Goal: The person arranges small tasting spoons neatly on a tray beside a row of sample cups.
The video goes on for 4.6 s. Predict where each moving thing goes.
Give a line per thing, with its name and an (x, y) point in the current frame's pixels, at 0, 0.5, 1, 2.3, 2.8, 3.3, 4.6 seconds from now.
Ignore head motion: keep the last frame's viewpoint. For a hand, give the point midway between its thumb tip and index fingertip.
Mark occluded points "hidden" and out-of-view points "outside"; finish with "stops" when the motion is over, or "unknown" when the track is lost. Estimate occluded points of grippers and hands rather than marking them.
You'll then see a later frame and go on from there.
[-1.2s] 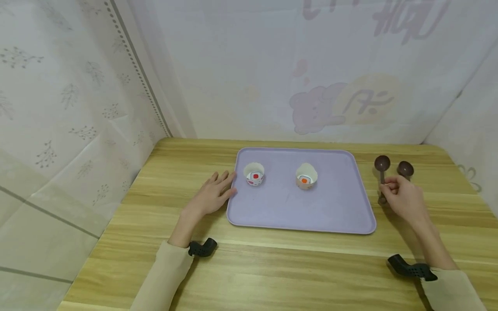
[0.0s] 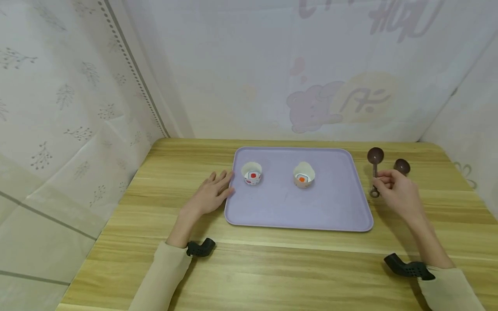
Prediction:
brown plastic measuring spoon: (375, 169) (372, 169) (368, 167) (353, 163) (347, 162) (340, 161) (322, 159)
right hand: (372, 178) (369, 178) (365, 176) (349, 173) (342, 174) (336, 172) (317, 169)

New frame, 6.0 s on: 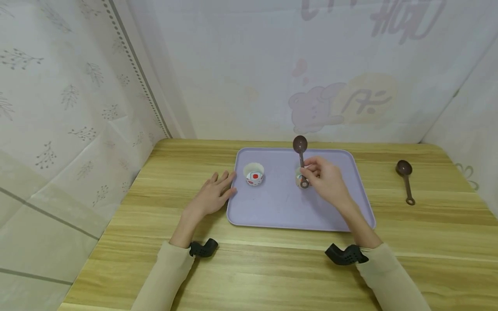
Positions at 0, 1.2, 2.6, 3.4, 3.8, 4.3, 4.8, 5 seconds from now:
brown plastic measuring spoon: (302, 159) (286, 162) (276, 168) (273, 172) stops
right hand: (297, 168) (281, 171) (270, 177) (267, 180) stops

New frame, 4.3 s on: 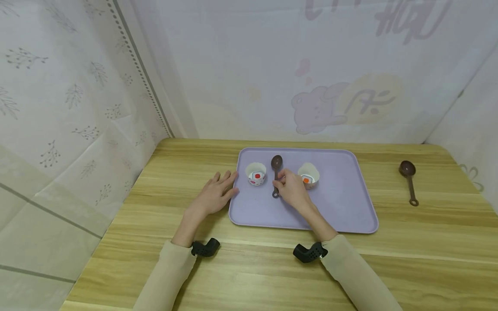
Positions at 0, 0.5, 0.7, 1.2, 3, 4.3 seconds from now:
right hand: (269, 181) (269, 182) (269, 182) (269, 183) (271, 178) (287, 167)

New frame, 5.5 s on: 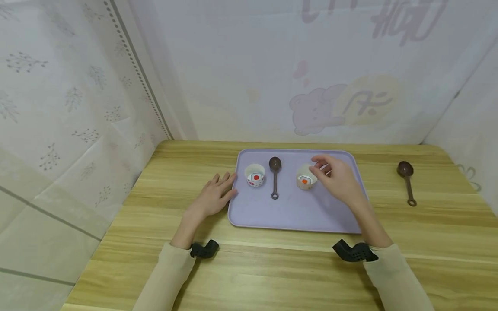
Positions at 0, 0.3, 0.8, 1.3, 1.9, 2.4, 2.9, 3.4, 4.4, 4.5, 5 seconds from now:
right hand: (305, 165) (310, 163) (319, 159) (329, 155) (345, 151) (356, 150) (368, 150) (378, 150) (395, 154) (396, 155) (404, 161)

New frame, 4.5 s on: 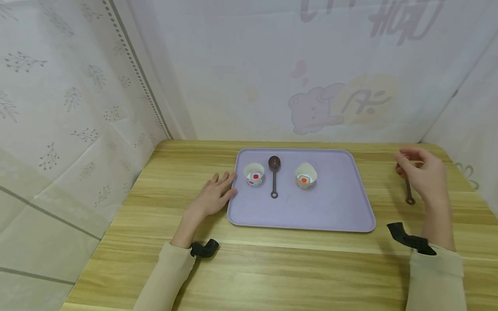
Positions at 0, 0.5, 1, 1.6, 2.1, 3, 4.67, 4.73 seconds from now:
right hand: (394, 154) (402, 160) (404, 165) (407, 171) (408, 175) (406, 181) (402, 183) (402, 183)

